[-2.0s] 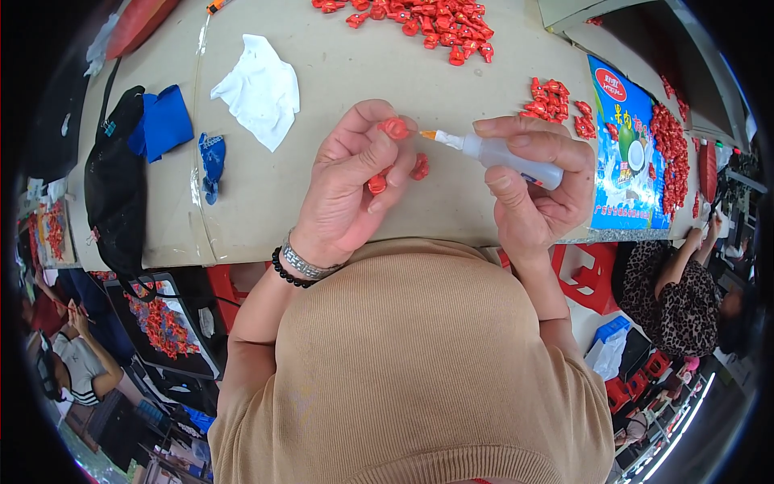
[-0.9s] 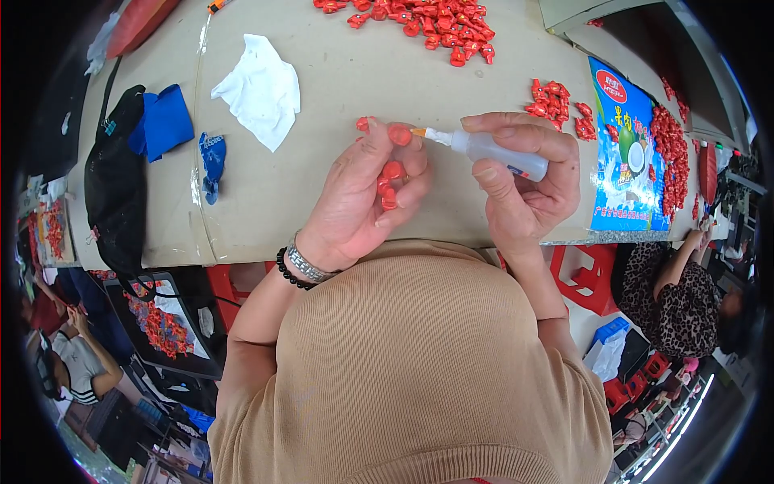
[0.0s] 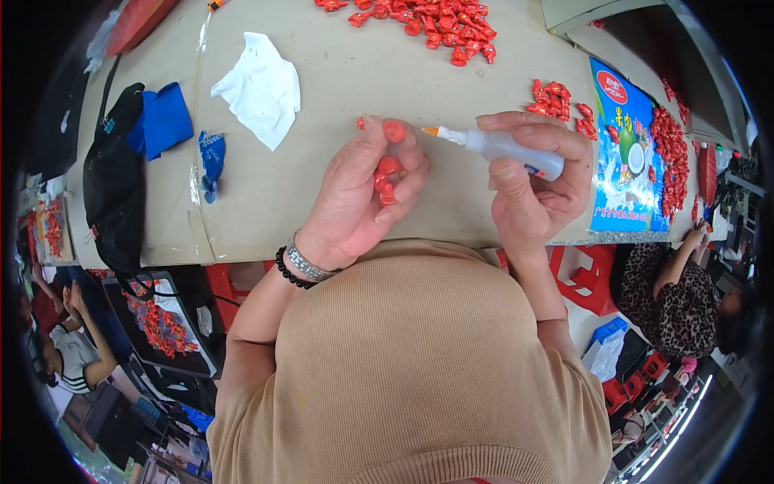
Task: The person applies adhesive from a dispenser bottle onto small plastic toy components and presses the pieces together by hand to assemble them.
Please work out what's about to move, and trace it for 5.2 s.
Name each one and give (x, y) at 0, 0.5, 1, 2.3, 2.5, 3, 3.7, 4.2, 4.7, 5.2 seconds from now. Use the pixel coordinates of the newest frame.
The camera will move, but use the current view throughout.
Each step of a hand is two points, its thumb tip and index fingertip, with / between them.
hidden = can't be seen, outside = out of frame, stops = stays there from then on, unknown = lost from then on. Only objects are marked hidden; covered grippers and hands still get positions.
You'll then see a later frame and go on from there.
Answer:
glue bottle with orange nozzle: (503, 149) (497, 139) (500, 136) (518, 75) (490, 59) (417, 127) (504, 109) (491, 118) (485, 125) (482, 140)
red plastic toy body piece: (394, 131) (391, 136) (392, 139) (330, 107) (320, 108) (278, 95) (390, 122) (411, 135) (416, 138) (420, 144)
red plastic toy head piece: hidden hidden hidden hidden hidden hidden (452, 115) (437, 127) (431, 128) (431, 134)
handful of red plastic toy pieces: (386, 181) (386, 185) (388, 187) (333, 159) (323, 157) (288, 147) (360, 185) (364, 158) stops
left hand: (361, 112)/(406, 142) (362, 112)/(403, 155) (364, 110)/(401, 162) (302, 101)/(350, 107) (289, 104)/(338, 102) (247, 99)/(293, 86) (367, 123)/(389, 115) (404, 135)/(407, 123) (411, 146)/(410, 132) (413, 149)/(413, 143)
right hand: (492, 159)/(522, 134) (503, 142)/(520, 117) (507, 137)/(523, 112) (487, 80)/(506, 58) (474, 66)/(478, 53) (407, 141)/(409, 122) (457, 113)/(456, 102) (446, 117)/(447, 115) (437, 123)/(446, 123) (435, 131)/(449, 135)

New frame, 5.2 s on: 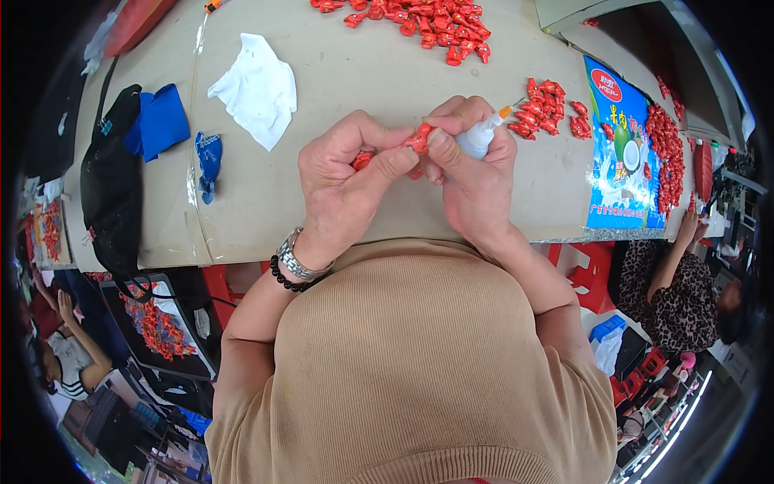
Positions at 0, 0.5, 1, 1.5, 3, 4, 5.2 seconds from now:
glue bottle with orange nozzle: (476, 138) (490, 116) (482, 144) (475, 160) (480, 156) (550, 104) (507, 139)
red plastic toy body piece: (415, 143) (424, 118) (414, 132) (418, 142) (425, 148) (501, 95) (518, 91)
red plastic toy head piece: (426, 133) (436, 110) (427, 131) (427, 142) (432, 142) (514, 92) (530, 92)
handful of red plastic toy pieces: (362, 161) (368, 144) (375, 180) (376, 184) hidden (383, 174) (375, 183)
left hand: (407, 148)/(408, 142) (416, 127)/(416, 124) (391, 113)/(402, 138) (401, 127)/(391, 155) unknown
right hand: (429, 130)/(444, 133) (441, 113)/(449, 108) (429, 135)/(438, 124) (431, 143)/(446, 146) (439, 150)/(445, 142) (513, 103)/(520, 96) (494, 154)/(523, 127)

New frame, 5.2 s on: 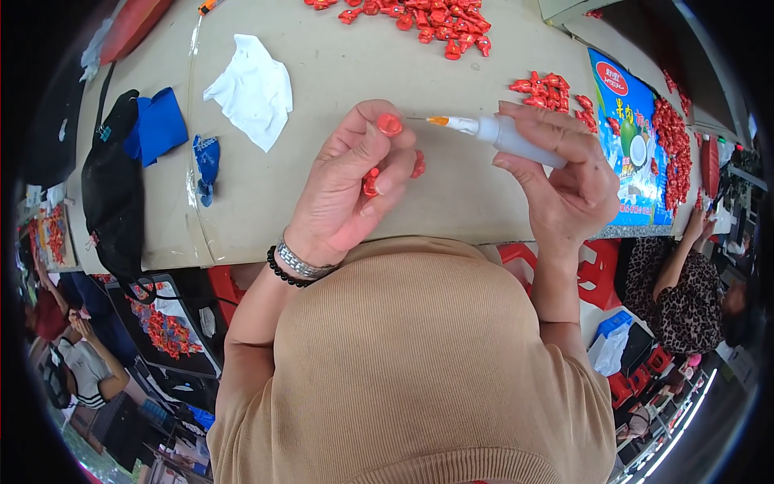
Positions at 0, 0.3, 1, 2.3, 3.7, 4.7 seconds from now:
glue bottle with orange nozzle: (508, 136) (492, 140) (484, 139) stops
right hand: (495, 151)/(525, 123) (487, 154)/(507, 130) (481, 152)/(497, 131) (483, 150)/(504, 132) (474, 149)/(502, 126) (474, 150)/(498, 127)

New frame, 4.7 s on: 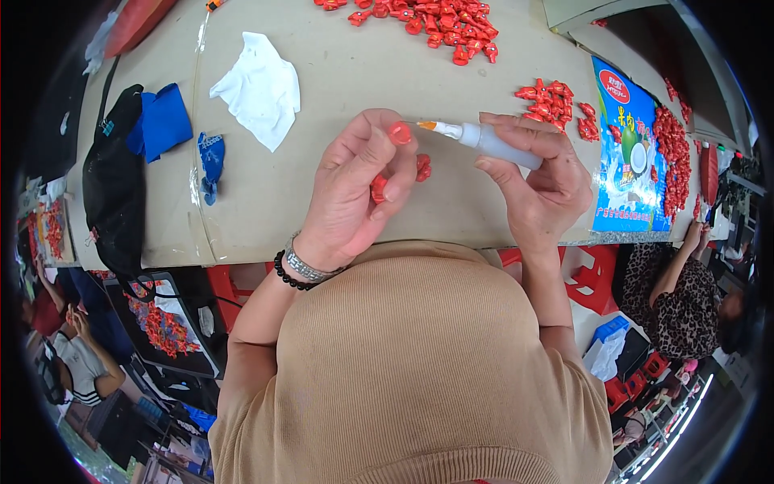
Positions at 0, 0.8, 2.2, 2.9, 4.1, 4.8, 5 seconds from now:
glue bottle with orange nozzle: (491, 142) (495, 145) (391, 123) (473, 119) (487, 142) (485, 159) (485, 162)
red plastic toy body piece: (400, 133) (391, 127) (201, 102) (314, 105) (400, 145) (413, 164) (415, 165)
red plastic toy head piece: hidden hidden hidden (455, 111) (423, 143) (427, 162) (429, 163)
handful of red plastic toy pieces: (379, 189) (373, 186) (224, 157) (313, 168) hidden (361, 178) (364, 179)
left hand: (377, 120)/(405, 131) (372, 123)/(394, 121) (192, 111)/(211, 95) (295, 112)/(316, 102) (389, 142)/(392, 138) (408, 162)/(409, 161) (413, 165)/(411, 163)
right hand: (479, 156)/(504, 134) (483, 160)/(509, 139) (391, 129)/(374, 115) (486, 115)/(463, 100) (436, 146)/(437, 129) (424, 168)/(433, 152) (426, 169)/(442, 154)

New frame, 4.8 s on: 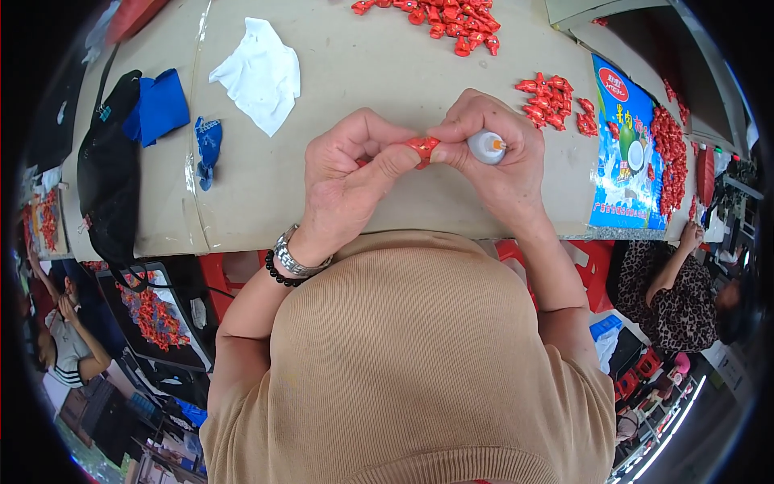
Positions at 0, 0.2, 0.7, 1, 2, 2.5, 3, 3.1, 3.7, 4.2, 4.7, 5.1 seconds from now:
glue bottle with orange nozzle: (487, 146) (487, 149) (486, 153) (490, 155) (493, 156) (590, 99) (577, 104) (550, 106) (509, 132) (491, 132) stops
red plastic toy body piece: (416, 148) (417, 149) (419, 127) (419, 125) (427, 124) (494, 85) (541, 62) stops
red plastic toy head piece: (431, 145) (432, 146) (435, 128) (439, 131) (452, 124) (572, 83) (549, 70) stops
red plastic toy body piece: hidden hidden hidden hidden hidden (420, 129) (414, 115) (413, 116) (400, 113) (401, 115) (398, 112) (395, 109)
handful of red plastic toy pieces: (362, 162) (364, 163) (365, 159) (366, 156) (373, 152) (403, 159) (390, 166) (388, 167) (383, 169) (382, 172) (379, 171) (376, 166)
left hand: (410, 147)/(411, 146) (415, 150)/(412, 148) (411, 125)/(417, 118) (410, 130)/(412, 116) (420, 134)/(416, 107) (398, 101)/(421, 104) (399, 104)/(429, 115) (396, 103)/(428, 115) (385, 110)/(407, 112) (386, 112)/(408, 114) (385, 112)/(401, 114) (380, 107)/(397, 106)
right hand: (426, 154)/(436, 137) (427, 155)/(445, 140) (443, 135)/(448, 120) (436, 140)/(449, 124) (455, 135)/(462, 122) (568, 88)/(575, 88) (549, 98)/(566, 77) (526, 112)/(543, 81) (497, 142)/(519, 122) (485, 144)/(500, 124) stops

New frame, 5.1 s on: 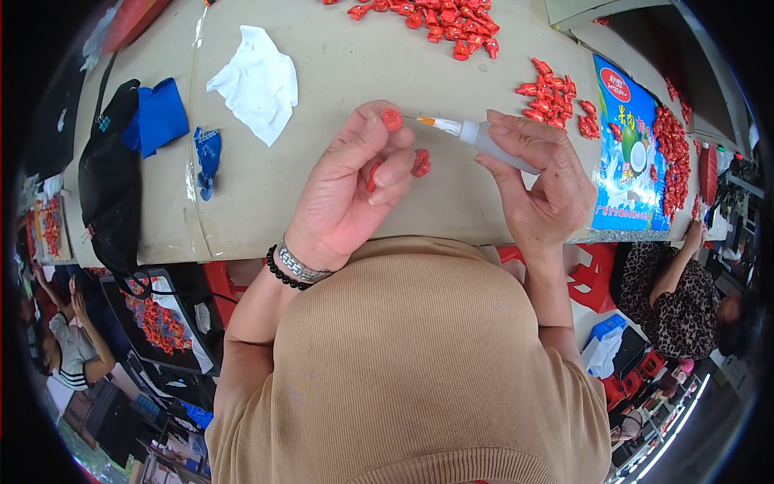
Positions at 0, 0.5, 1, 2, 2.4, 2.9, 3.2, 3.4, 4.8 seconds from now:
red plastic toy body piece: (391, 119) (393, 122) (387, 126) (390, 131) (387, 128) (382, 132) (381, 132) (379, 131) (388, 123)
left hand: (375, 117)/(393, 115) (379, 121)/(391, 116) (371, 114)/(389, 117) (357, 109)/(391, 134) (352, 107)/(391, 130) (343, 105)/(389, 139) (345, 104)/(390, 139) (342, 104)/(385, 140) (352, 109)/(389, 115)

